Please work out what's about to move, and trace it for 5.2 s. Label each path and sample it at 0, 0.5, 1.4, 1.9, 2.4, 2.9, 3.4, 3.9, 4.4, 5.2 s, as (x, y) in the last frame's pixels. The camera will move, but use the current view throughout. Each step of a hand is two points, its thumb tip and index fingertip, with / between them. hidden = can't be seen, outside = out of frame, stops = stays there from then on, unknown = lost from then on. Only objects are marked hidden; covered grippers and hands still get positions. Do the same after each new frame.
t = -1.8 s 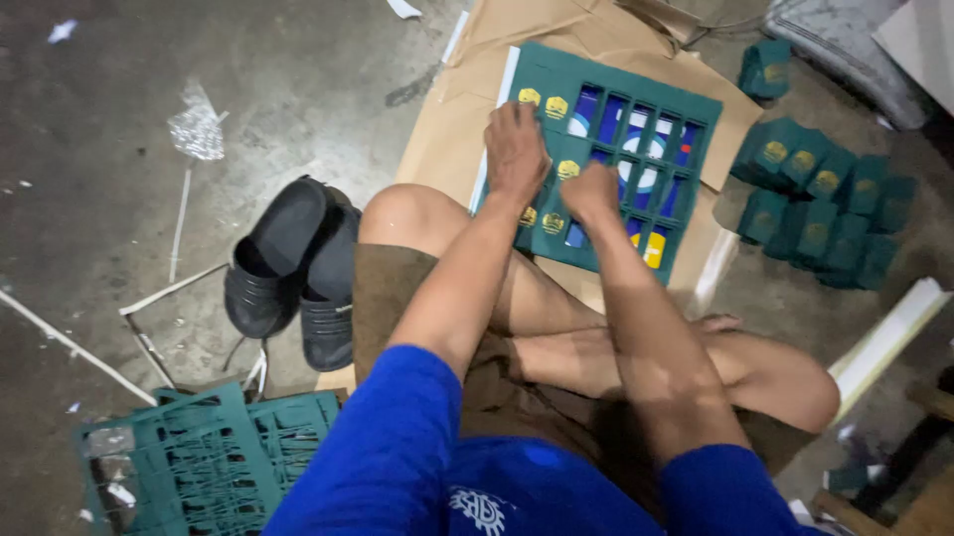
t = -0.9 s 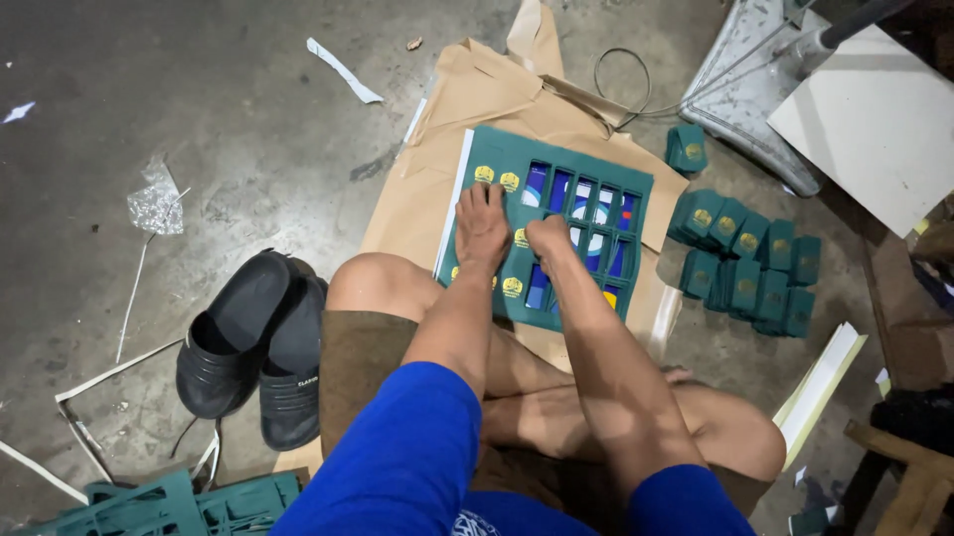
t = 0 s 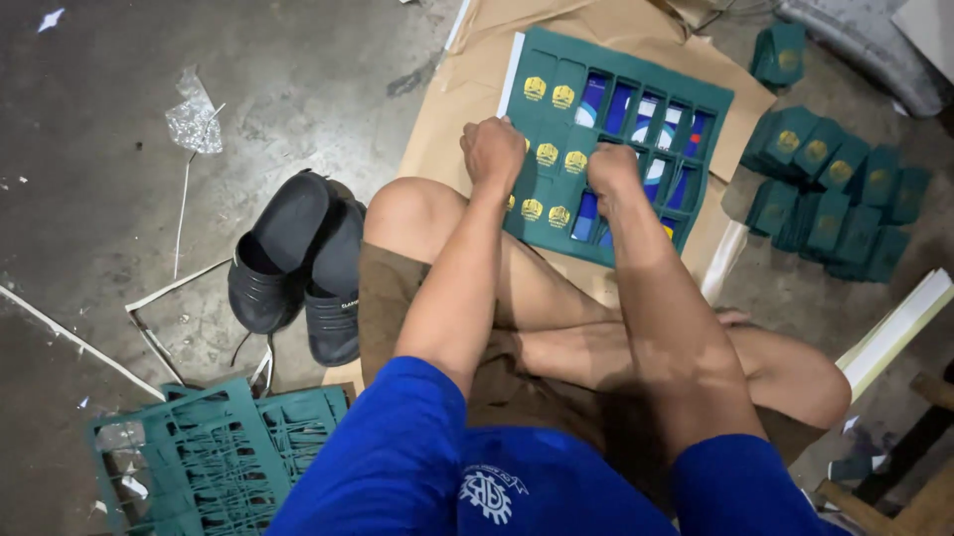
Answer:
stack of green tags with yellow logo: (575, 156) (573, 155) (558, 162) (556, 155) (560, 149) (562, 148) (562, 141) (565, 139) (640, 193) (638, 230)
left hand: (506, 118)/(503, 128) (504, 116)/(503, 129) (538, 133)/(544, 108) (541, 132)/(544, 104) (536, 119)/(543, 106) (581, 141)/(549, 138) (570, 138)/(563, 120) (563, 127)/(555, 107) (629, 171)/(622, 171) (623, 189)/(615, 199)
right hand: (594, 152)/(580, 152) (584, 163)/(573, 156) (571, 158)/(569, 162) (566, 127)/(562, 145) (580, 126)/(571, 128) (576, 127)/(565, 140) (595, 127)/(573, 139) (594, 142)/(588, 153) (645, 233)/(661, 196) (667, 247)/(665, 228)

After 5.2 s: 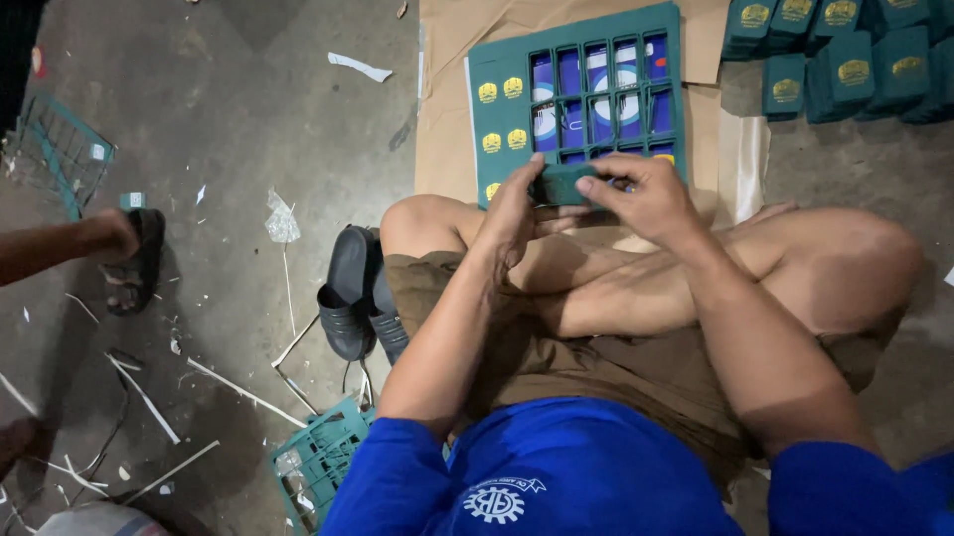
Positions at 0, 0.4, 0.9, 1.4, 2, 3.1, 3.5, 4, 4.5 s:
stack of green tags with yellow logo: (565, 183) (573, 190) (560, 203) (573, 190) (559, 196) (546, 187) (561, 184) (549, 190) (548, 187)
left hand: (535, 157)/(547, 168) (536, 170)/(574, 197) (538, 177)/(577, 210) (539, 162)/(583, 194) (531, 170)/(564, 195) (519, 173)/(522, 157) (529, 183)/(509, 144) (533, 160)/(535, 164) (516, 156)/(530, 156)
right hand: (582, 186)/(582, 170) (601, 176)/(592, 177) (615, 179)/(602, 177) (602, 167)/(593, 176) (579, 184)/(575, 186) (605, 147)/(573, 149) (573, 185)/(571, 166) (548, 196)/(553, 166) (559, 196)/(555, 163)

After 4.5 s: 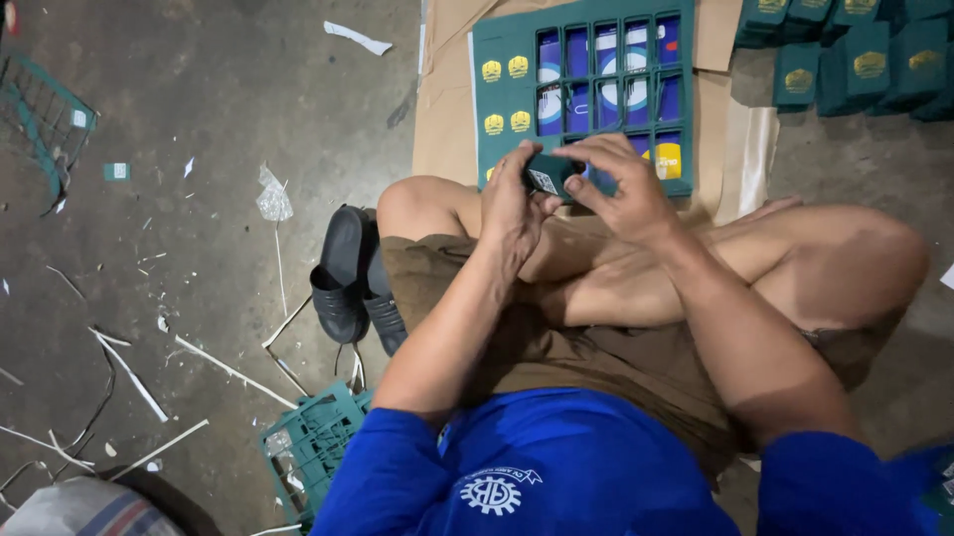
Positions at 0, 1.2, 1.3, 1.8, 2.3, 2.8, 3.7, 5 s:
stack of green tags with yellow logo: (552, 176) (557, 194) (556, 195) (556, 197) (557, 199) (555, 201) (555, 202) (542, 190)
left hand: (519, 144)/(534, 144) (529, 165)/(567, 190) (530, 168)/(566, 202) (531, 173)/(567, 209) (533, 176)/(571, 195) (531, 175)/(568, 193) (534, 176)/(574, 193) (534, 168)/(548, 159)
right hand: (563, 186)/(559, 151) (598, 163)/(589, 172) (600, 162)/(591, 171) (599, 167)/(594, 182) (602, 166)/(593, 179) (605, 166)/(588, 172) (606, 163)/(585, 177) (550, 217)/(565, 204)

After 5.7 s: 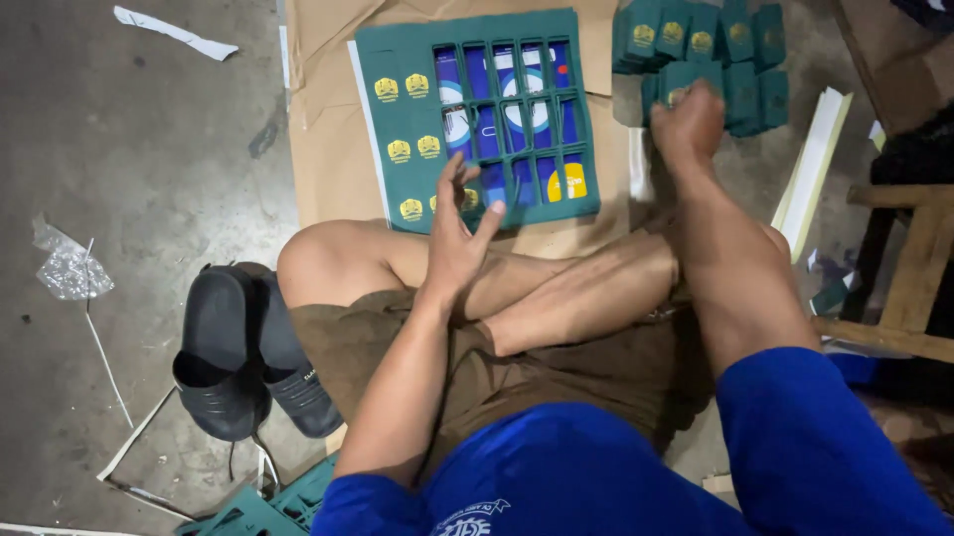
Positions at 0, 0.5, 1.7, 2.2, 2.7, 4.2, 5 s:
stack of green tags with yellow logo: (678, 88) (670, 88) hidden (649, 88) stops
stack of green tags with yellow logo: (468, 194) (468, 194) (468, 194) (454, 191) (448, 180) (447, 194) (449, 189)
left hand: (500, 202)/(456, 152) (497, 208)/(455, 155) (389, 181)/(379, 164) (460, 238)/(409, 138) (460, 226)/(409, 141) (457, 233)/(400, 140) (451, 230)/(398, 134)
right hand: (656, 105)/(679, 101) (653, 111)/(678, 95) (641, 95)/(657, 68) (460, 191)/(463, 176) (456, 187)/(460, 188) (444, 164)/(438, 175) (450, 158)/(440, 167)

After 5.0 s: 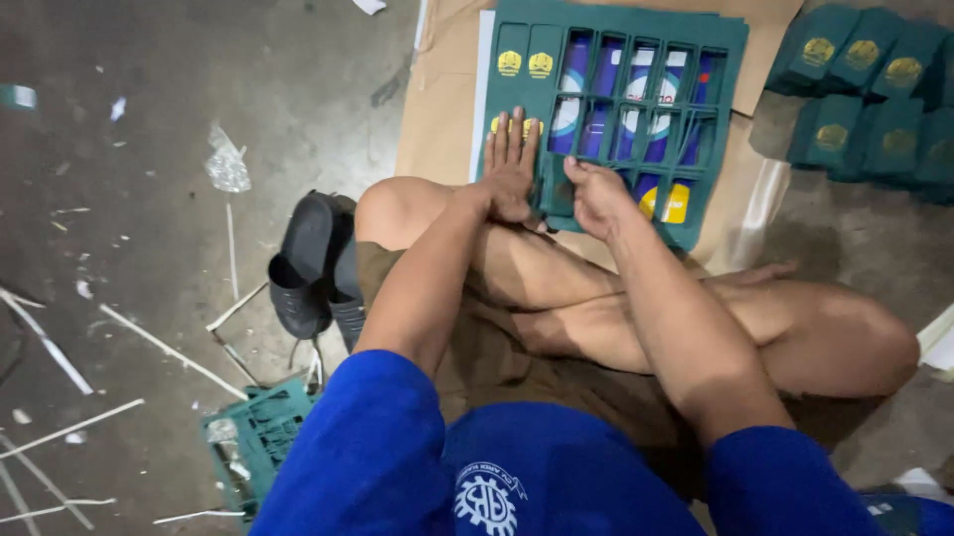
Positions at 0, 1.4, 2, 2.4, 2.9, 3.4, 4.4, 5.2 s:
stack of green tags with yellow logo: (556, 185) (563, 187) (564, 192) (548, 190) (539, 194) (546, 191) (598, 186) (561, 200)
left hand: (546, 224)/(527, 115) (567, 162)/(547, 176) (566, 160)/(539, 150) (562, 167)/(551, 161) (551, 176)/(546, 163) (560, 169)/(546, 155) (603, 146)/(577, 145) (605, 135)/(596, 128)
right hand: (570, 153)/(558, 159) (578, 147)/(572, 174) (573, 137)/(562, 149) (566, 141)/(558, 164) (567, 153)/(550, 176) (555, 155)/(548, 162) (594, 185)/(610, 164) (569, 191)/(598, 173)

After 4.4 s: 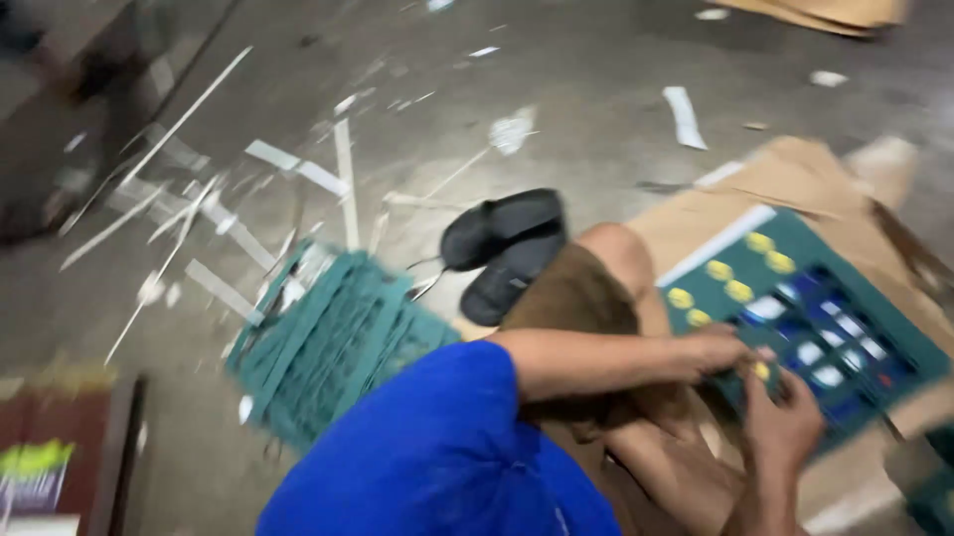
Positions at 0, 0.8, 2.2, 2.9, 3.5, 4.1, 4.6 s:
stack of green tags with yellow logo: (757, 374) (770, 350) (759, 382) (734, 375) (731, 395) (732, 361) (708, 352)
left hand: (768, 355)/(734, 344) (803, 340)/(788, 335) (758, 342)/(751, 389) (730, 325)/(725, 356) (756, 383)/(756, 340) (744, 336)/(738, 328) (724, 320)/(717, 333)
right hand: (749, 372)/(769, 370) (772, 345)/(803, 351) (802, 400)/(775, 394) (784, 396)/(765, 384) (751, 407)/(748, 379) (728, 377)/(744, 365) (721, 374)/(734, 357)

